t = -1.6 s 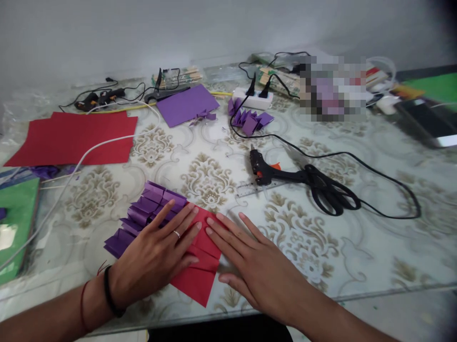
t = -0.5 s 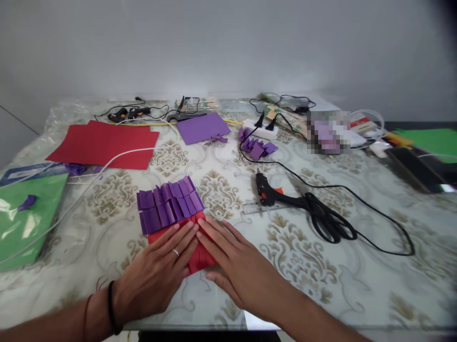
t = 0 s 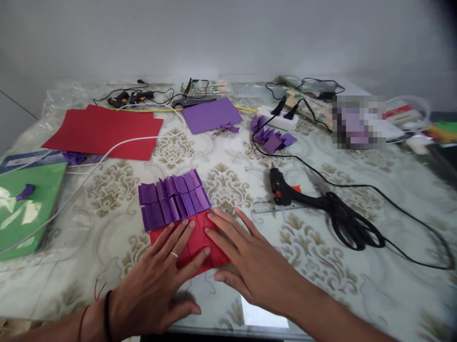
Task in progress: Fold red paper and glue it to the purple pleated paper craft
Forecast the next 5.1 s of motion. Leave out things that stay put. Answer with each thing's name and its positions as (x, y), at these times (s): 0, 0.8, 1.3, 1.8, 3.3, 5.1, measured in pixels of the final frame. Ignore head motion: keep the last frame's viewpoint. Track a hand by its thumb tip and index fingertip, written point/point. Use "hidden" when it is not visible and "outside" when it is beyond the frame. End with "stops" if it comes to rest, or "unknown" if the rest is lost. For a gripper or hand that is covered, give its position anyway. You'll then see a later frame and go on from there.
red and purple pleated paper craft: (181, 223) (181, 224) (181, 225) (185, 221) (186, 213) (191, 237)
left hand: (199, 311)/(212, 253) (189, 327)/(212, 271) (183, 265)/(198, 247) (189, 250)/(202, 244) (191, 239)/(185, 248) unknown
right hand: (208, 277)/(204, 232) (213, 279)/(196, 236) (222, 229)/(217, 223) (217, 225)/(233, 239) (190, 205)/(186, 204) (223, 238)/(230, 251)

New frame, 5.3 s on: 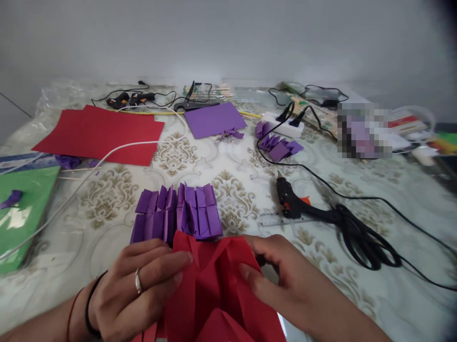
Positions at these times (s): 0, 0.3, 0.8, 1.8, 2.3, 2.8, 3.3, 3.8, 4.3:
red and purple pleated paper craft: (193, 260) (193, 261) (200, 261) (186, 262) (201, 249) (204, 261) (203, 259) (203, 256) (202, 252)
right hand: (238, 263)/(249, 282) (240, 267)/(251, 284) (254, 279)/(268, 294) (212, 298)/(208, 266) (243, 259)/(237, 268) (213, 260)/(216, 240) (208, 237)/(208, 236) (208, 238)/(202, 230) (204, 233)/(202, 233)

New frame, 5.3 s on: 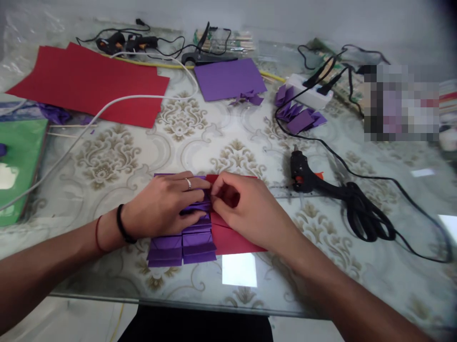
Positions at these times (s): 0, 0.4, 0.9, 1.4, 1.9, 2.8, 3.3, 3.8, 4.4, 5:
left hand: (204, 208)/(204, 206) (202, 204)/(196, 204) (201, 201)/(196, 200) (202, 205)/(200, 203) (200, 207)/(204, 202) (200, 211)/(204, 209) (202, 210)/(201, 213) (206, 193)/(204, 197) (211, 192)/(203, 199) (210, 193)/(202, 198)
right hand: (217, 201)/(213, 200) (215, 199)/(207, 202) (214, 194)/(208, 199) (212, 192)/(212, 199) (207, 196)/(210, 199) (213, 200)/(204, 203) (221, 204)/(217, 208) (222, 203)/(220, 207) stops

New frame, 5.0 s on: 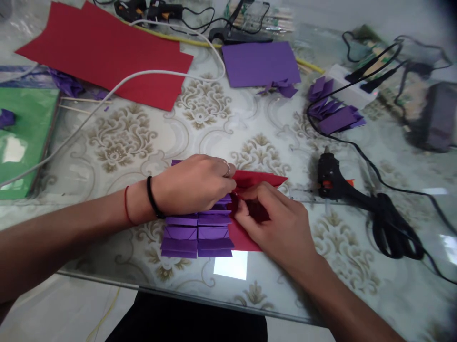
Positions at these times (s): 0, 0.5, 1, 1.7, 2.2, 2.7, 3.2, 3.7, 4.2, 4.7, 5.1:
right hand: (243, 200)/(241, 203) (243, 199)/(242, 204) (243, 199)/(241, 205) (242, 201)/(239, 205) (246, 199)/(243, 204) (245, 199)/(243, 204) (266, 192)/(255, 181) (253, 208)/(246, 179) (249, 210)/(244, 180) (244, 216)/(234, 187) (243, 217)/(228, 196)

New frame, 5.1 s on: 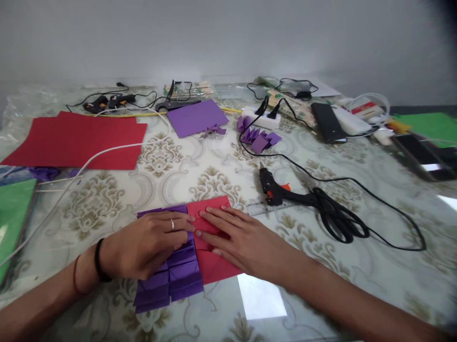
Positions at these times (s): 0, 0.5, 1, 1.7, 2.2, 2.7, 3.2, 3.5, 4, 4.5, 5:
red and purple pleated paper craft: (191, 249) (193, 249) (192, 249) (193, 249) (199, 241) (206, 240) (207, 247) (209, 248) (212, 250) (208, 254) (204, 247)
left hand: (178, 245)/(188, 251) (174, 261)/(194, 253) (171, 223)/(181, 231) (185, 195)/(182, 188) (201, 194)/(196, 198) (207, 186)/(208, 184) (213, 205)/(205, 211) (213, 199)/(205, 204) (205, 190)/(213, 190) (204, 217)/(213, 230) (189, 215)/(197, 227)
right hand: (212, 249)/(195, 232) (218, 247)/(202, 223) (237, 232)/(218, 218) (252, 216)/(239, 217) (224, 216)/(217, 214) (240, 221)/(232, 227) (232, 219)/(226, 227) (247, 230)/(236, 243) (260, 250)/(248, 270) (250, 264)/(243, 266) (266, 233)/(242, 232)

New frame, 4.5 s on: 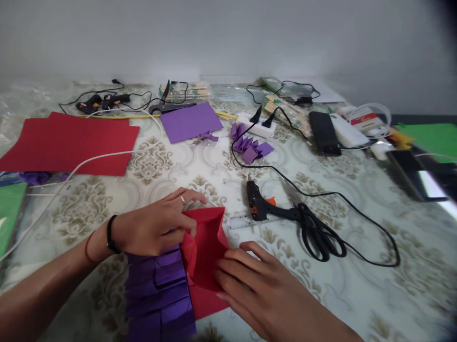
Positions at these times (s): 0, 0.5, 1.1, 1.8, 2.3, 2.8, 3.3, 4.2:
red and purple pleated paper craft: (183, 270) (180, 263) (173, 264) (172, 251) (168, 244) (165, 250) (171, 247) (169, 251)
left hand: (183, 233)/(190, 246) (169, 231)/(175, 243) (150, 250)/(147, 259) (153, 189)/(155, 194) (150, 187)/(149, 188) (156, 218)/(152, 208) (157, 233)/(156, 239) (170, 225)/(168, 234)
right hand: (219, 284)/(215, 282) (239, 253)/(219, 249) (201, 206)/(183, 208) (182, 198)/(169, 202) (176, 191)/(165, 196) (172, 188)/(165, 186) (172, 237)/(175, 239) (173, 239)/(173, 243)

